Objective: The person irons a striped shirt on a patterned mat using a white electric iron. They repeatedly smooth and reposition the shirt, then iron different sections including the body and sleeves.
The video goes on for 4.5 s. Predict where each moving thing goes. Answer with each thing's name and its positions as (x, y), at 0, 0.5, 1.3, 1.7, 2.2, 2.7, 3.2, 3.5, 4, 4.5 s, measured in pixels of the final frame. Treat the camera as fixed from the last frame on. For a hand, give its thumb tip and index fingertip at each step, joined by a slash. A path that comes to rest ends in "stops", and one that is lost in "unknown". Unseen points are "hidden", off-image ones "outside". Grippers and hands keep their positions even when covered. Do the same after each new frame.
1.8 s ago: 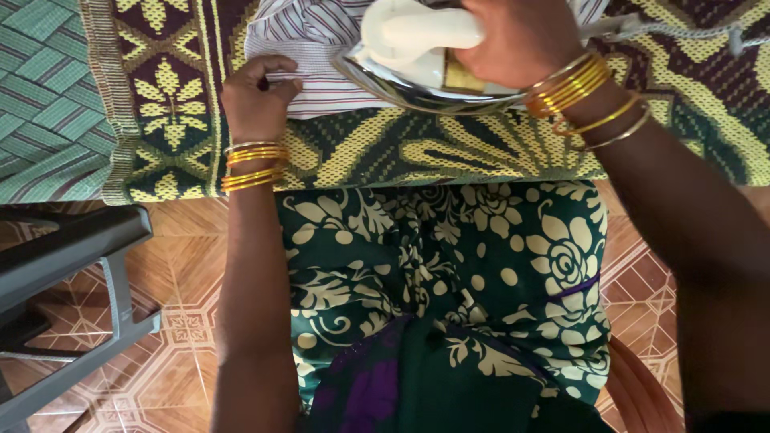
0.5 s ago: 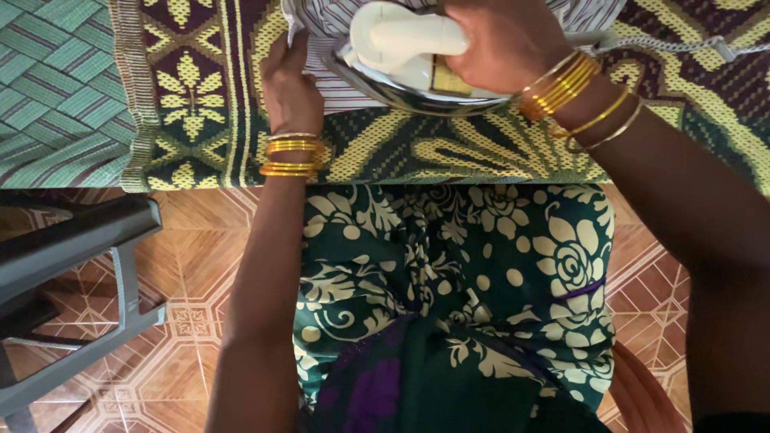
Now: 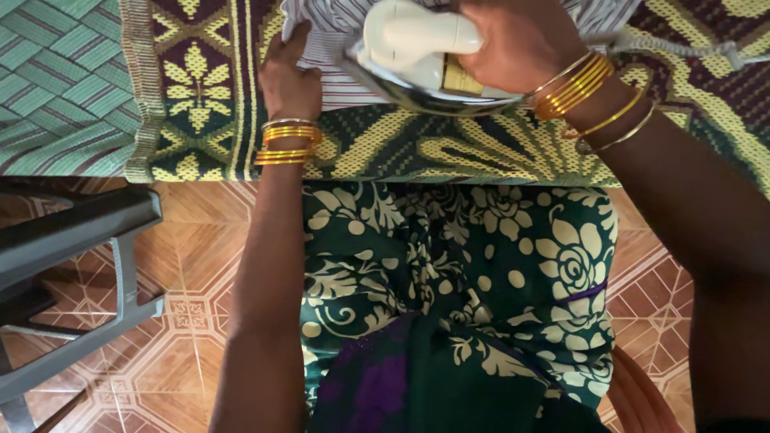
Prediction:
white electric iron: (438, 60) (451, 65) (501, 65) (503, 63) (581, 59) (588, 56) (597, 61) (635, 67) (723, 46) (736, 40)
striped shirt: (343, 34) (352, 37) (380, 39) (387, 34) (411, 23) (411, 23) (432, 22) (435, 27) (400, 24) (388, 24)
left hand: (314, 71)/(306, 21) (317, 68)/(311, 20) (311, 75)/(295, 26) (311, 75)/(298, 27) (433, 91)/(442, 44) (453, 112)/(458, 58) (422, 92)/(448, 58) (428, 89)/(447, 58) (318, 78)/(340, 52) (161, 13)/outside
right hand: (456, 49)/(457, 27) (469, 57)/(473, 32) (529, 59)/(537, 39) (531, 60)/(535, 33) (604, 59)/(620, 18) (609, 57)/(615, 13) (611, 59)/(644, 20) (650, 56)/(684, 18) (752, 34)/outside (750, 14)/outside

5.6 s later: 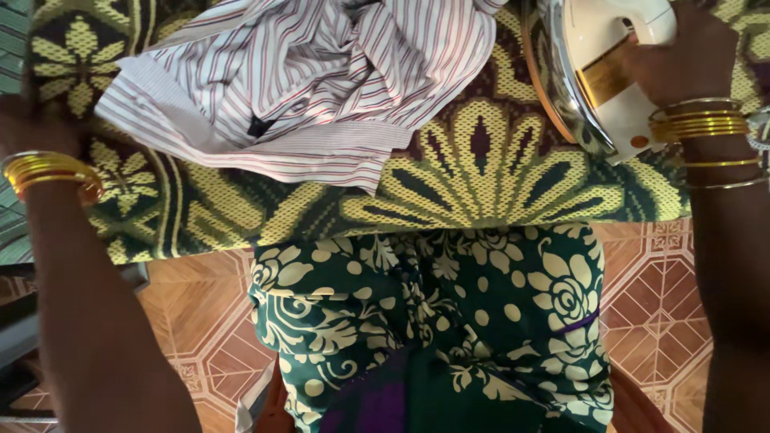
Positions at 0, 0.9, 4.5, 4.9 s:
white electric iron: (605, 70) (624, 67) stops
striped shirt: (313, 84) (306, 78) (304, 62) (312, 61)
left hand: (58, 114)/(42, 106) (414, 129)/(397, 66) (340, 173)/(336, 125) (317, 149)/(337, 118)
right hand: (635, 43)/(658, 4) (538, 43)/(556, 17) unknown

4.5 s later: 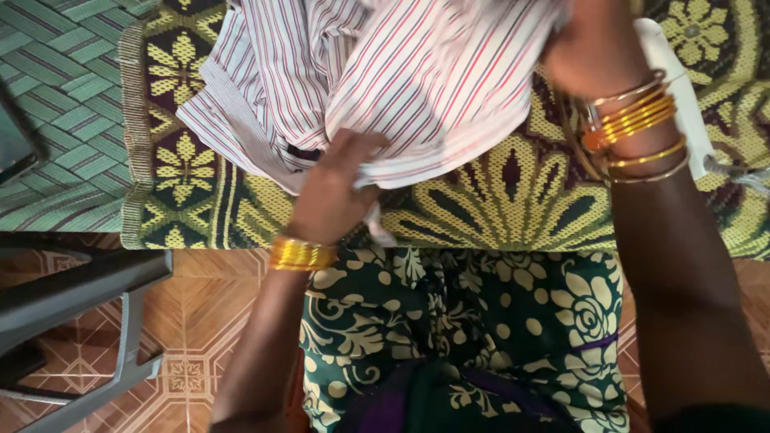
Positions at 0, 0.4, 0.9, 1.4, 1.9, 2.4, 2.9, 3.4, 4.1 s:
white electric iron: (659, 102) (659, 102) (659, 102) (659, 102) (659, 102) (659, 102) (659, 102) (659, 102) (613, 99)
striped shirt: (367, 84) (362, 87) (330, 93) (322, 101) (334, 103) (343, 125) (325, 115) (321, 114) (324, 121)
left hand: (376, 187)/(380, 143) (351, 166)/(372, 140) (329, 171)/(336, 140) (315, 181)/(325, 170) (308, 189)/(322, 171) (321, 223)/(305, 233) (407, 87)/(393, 50) (405, 91)/(379, 48) (426, 123)/(406, 72)

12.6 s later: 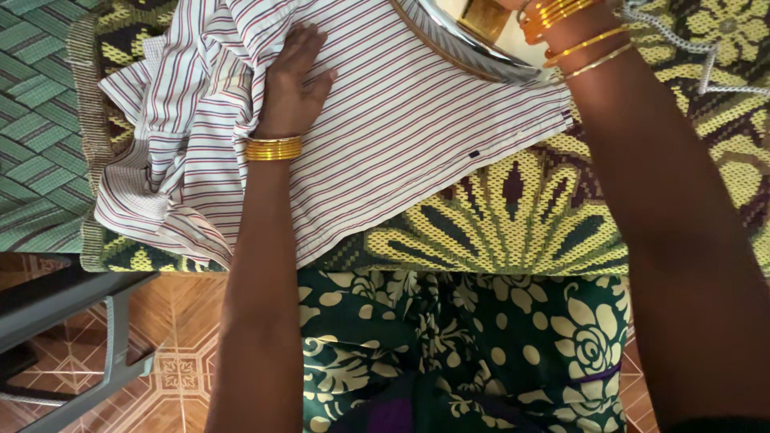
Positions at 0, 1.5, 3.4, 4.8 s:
white electric iron: (487, 24) (512, 66) (487, 69) (482, 145)
left hand: (331, 72)/(324, 34) (456, 171)/(416, 96) (435, 225)/(463, 204) (402, 212)/(405, 171)
right hand: outside (504, 19)/(528, 8) (492, 64)/(505, 28) (483, 134)/(494, 115)

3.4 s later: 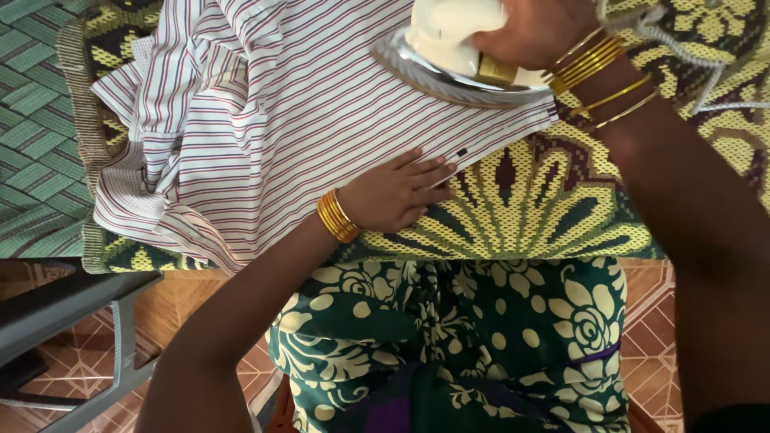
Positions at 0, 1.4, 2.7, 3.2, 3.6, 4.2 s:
white electric iron: (472, 51) (468, 128) (421, 117) (412, 117) (435, 158) (384, 136)
striped shirt: (307, 114) (307, 114) (307, 114) (307, 114) (301, 139) (290, 140)
left hand: (426, 210)/(452, 188) (392, 198)/(392, 157) (381, 183)/(315, 106) (355, 157)/(311, 104) (312, 139)/(282, 101) (281, 138)/(263, 95)
right hand: (477, 45)/(488, 7) (469, 116)/(479, 97) (415, 96)/(435, 82) (416, 106)/(425, 90) (438, 152)/(444, 134) (397, 125)/(406, 114)

